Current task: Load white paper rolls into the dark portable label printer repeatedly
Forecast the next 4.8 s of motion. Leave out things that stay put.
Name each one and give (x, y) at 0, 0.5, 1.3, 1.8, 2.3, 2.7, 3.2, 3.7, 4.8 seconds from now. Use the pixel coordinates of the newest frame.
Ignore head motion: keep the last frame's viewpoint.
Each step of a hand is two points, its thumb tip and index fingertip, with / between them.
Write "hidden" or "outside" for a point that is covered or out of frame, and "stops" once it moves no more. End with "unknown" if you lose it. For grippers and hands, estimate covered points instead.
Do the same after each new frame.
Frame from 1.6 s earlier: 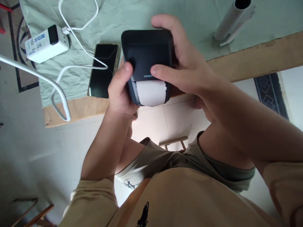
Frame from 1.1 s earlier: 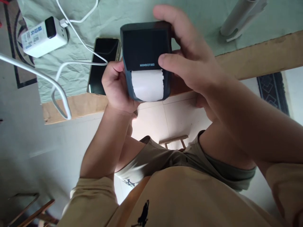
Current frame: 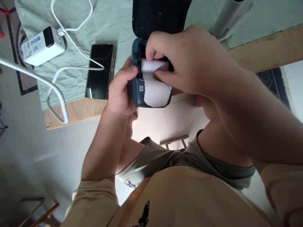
dark portable label printer: (151, 71) (140, 65) (140, 66) (140, 66) (143, 67) (145, 70) (148, 70) stops
white paper roll with narrow core: (154, 69) (201, 10) (173, 45) stops
white paper roll with wide black core: (229, 18) (229, 18) (229, 18) (230, 7) hidden (145, 57) (151, 63) hidden (147, 68)
left hand: (132, 61)/(146, 51) (102, 46)/(136, 55) (115, 56)/(133, 57) (115, 58)/(134, 57) (117, 59)/(133, 54) (125, 65)/(135, 57) (131, 65)/(140, 55) (125, 62)/(138, 55) (141, 75)/(135, 44)
right hand: (161, 72)/(149, 60) outside unknown

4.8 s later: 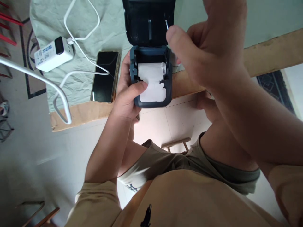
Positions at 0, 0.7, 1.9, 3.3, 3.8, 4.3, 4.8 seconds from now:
dark portable label printer: (151, 74) (146, 75) (141, 73) (141, 73) (138, 70) (148, 74) (152, 75)
white paper roll with wide black core: (151, 74) (147, 100) (137, 95) (144, 97) (139, 96) (151, 72) (155, 73)
left hand: (145, 80)/(140, 52) (134, 71)/(142, 60) unknown
right hand: (182, 25)/outside (153, 78)/(145, 46) (154, 82)/(144, 36) (157, 86)/(145, 37) (155, 85)/(143, 30) unknown

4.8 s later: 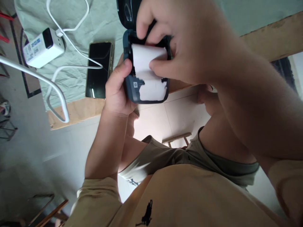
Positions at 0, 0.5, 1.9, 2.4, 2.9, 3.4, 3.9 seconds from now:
dark portable label printer: (146, 66) (142, 63) (140, 63) (145, 64) (142, 64) (143, 57) (140, 64)
white paper roll with narrow core: (163, 33) (163, 33) (188, 1) (146, 44) (141, 62) (146, 71) (142, 92)
white paper roll with wide black core: (148, 61) outside hidden outside stops
left hand: (127, 55)/(141, 45) (118, 52)/(138, 52) (121, 51)/(140, 52) (131, 55)/(138, 33) (137, 68)/(126, 34) (145, 83)/(123, 30) (132, 58)/(136, 45)
right hand: (157, 66)/(140, 40) outside (184, 15)/outside (161, 53)/(146, 41) (153, 62)/(150, 63) (160, 43)/(142, 29) (146, 74)/(142, 22)

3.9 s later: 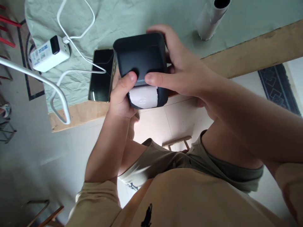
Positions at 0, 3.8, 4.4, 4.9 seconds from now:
dark portable label printer: (142, 70) (144, 70) (147, 68) (150, 71)
white paper roll with narrow core: (143, 96) (178, 50) stops
white paper roll with wide black core: (213, 19) (215, 27) (191, 37) (156, 52)
left hand: (135, 65)/(139, 53) (115, 52)/(140, 58) (124, 62)/(140, 63) (131, 66)/(140, 55)
right hand: (148, 79)/(144, 33) (208, 30)/outside unknown

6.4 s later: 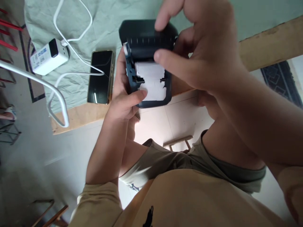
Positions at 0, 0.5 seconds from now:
dark portable label printer: (149, 66) (140, 75)
white paper roll with wide black core: (150, 73) (145, 104)
left hand: (146, 91)/(134, 47) (131, 81)/(132, 59)
right hand: (158, 54)/(152, 36) (145, 92)/(139, 45)

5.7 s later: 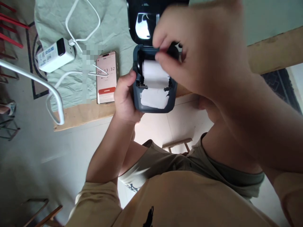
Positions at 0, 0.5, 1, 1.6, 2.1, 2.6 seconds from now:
dark portable label printer: (154, 77) (154, 76) (154, 76) (145, 71) (145, 74) (151, 74)
white paper roll with narrow core: hidden hidden (181, 51) (181, 51) (182, 28) (165, 34)
white paper roll with wide black core: (155, 73) (158, 63) (234, 3) (219, 17) hidden hidden
left hand: (130, 67)/(151, 65) (132, 69)/(150, 69) (128, 67)/(151, 66) (119, 66)/(133, 64) (119, 70)/(138, 62) (123, 62)/(151, 62)
right hand: (159, 51)/(157, 47) (178, 59)/(167, 32) (220, 17)/outside (177, 56)/(171, 32) (183, 37)/outside (170, 55)/(160, 25)

